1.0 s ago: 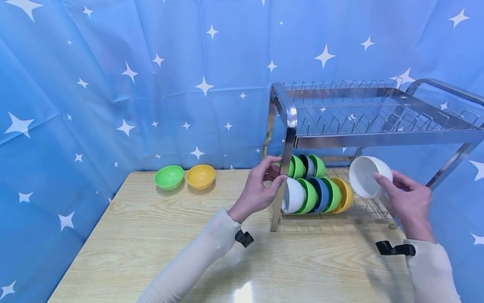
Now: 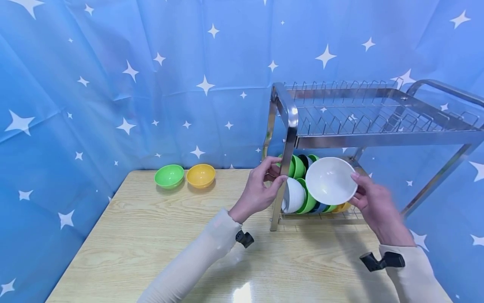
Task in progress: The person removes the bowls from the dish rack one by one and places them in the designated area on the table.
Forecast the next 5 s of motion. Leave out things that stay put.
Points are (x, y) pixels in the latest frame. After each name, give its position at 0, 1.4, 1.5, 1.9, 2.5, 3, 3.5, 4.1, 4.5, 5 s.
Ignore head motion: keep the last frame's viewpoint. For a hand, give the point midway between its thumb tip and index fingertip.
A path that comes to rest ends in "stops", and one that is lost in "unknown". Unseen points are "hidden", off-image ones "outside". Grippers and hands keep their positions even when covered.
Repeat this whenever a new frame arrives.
white bowl: hidden (297, 208) (292, 210) (280, 215) (272, 218) (262, 208) (240, 192) (220, 187) (211, 190) (205, 197)
left hand: (292, 170) (275, 193) (275, 203) (282, 239) (271, 246) (261, 235) (244, 215) (226, 205) (217, 208) (210, 213)

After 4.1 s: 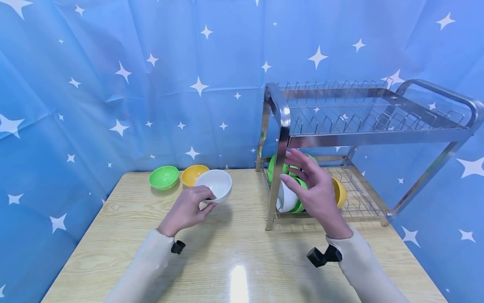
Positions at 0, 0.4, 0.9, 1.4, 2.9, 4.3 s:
white bowl: (214, 187) (206, 191) (200, 197) (198, 199) stops
left hand: (221, 205) (212, 208) (205, 214) (203, 217) (218, 196) (270, 184)

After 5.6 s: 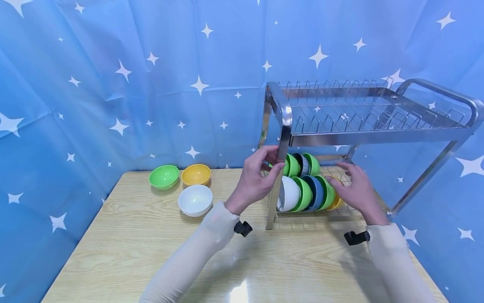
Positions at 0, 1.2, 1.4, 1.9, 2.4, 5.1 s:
yellow bowl: (337, 200) (337, 200) (336, 192) (338, 191) (342, 182) hidden
left hand: (290, 158) (290, 160) (290, 161) (289, 161) (289, 162) (273, 196)
right hand: (338, 170) (348, 189) (348, 189) (349, 185) (352, 179) unknown

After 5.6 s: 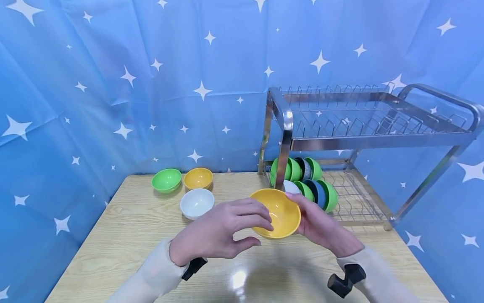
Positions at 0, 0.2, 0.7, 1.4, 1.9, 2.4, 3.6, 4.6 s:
yellow bowl: (275, 214) (271, 215) (265, 214) (244, 192) (225, 175) (207, 166) (202, 171) (202, 176)
left hand: (271, 238) (268, 239) (262, 239) (244, 217) (228, 194) (214, 180) (207, 181) (211, 185)
right hand: (289, 196) (286, 197) (284, 197) (287, 205) (297, 189) (294, 172) (287, 172) (286, 173)

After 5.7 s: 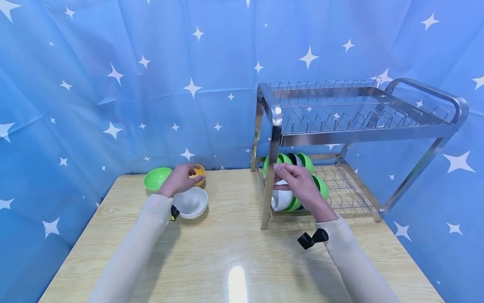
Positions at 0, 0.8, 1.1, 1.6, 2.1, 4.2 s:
left hand: (208, 173) (238, 170) (253, 173) (274, 173) (279, 173) (277, 175)
right hand: (277, 168) (277, 169) (278, 169) (283, 171) (307, 165) unknown

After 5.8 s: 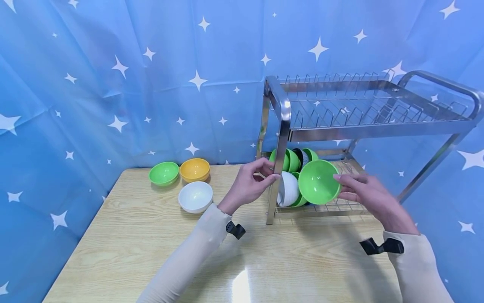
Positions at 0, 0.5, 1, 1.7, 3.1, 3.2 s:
green bowl: (319, 183) (307, 192) (292, 203) (269, 204) (250, 191) (247, 189)
left hand: (284, 173) (285, 173) (278, 172) (254, 196) (246, 217) (244, 214)

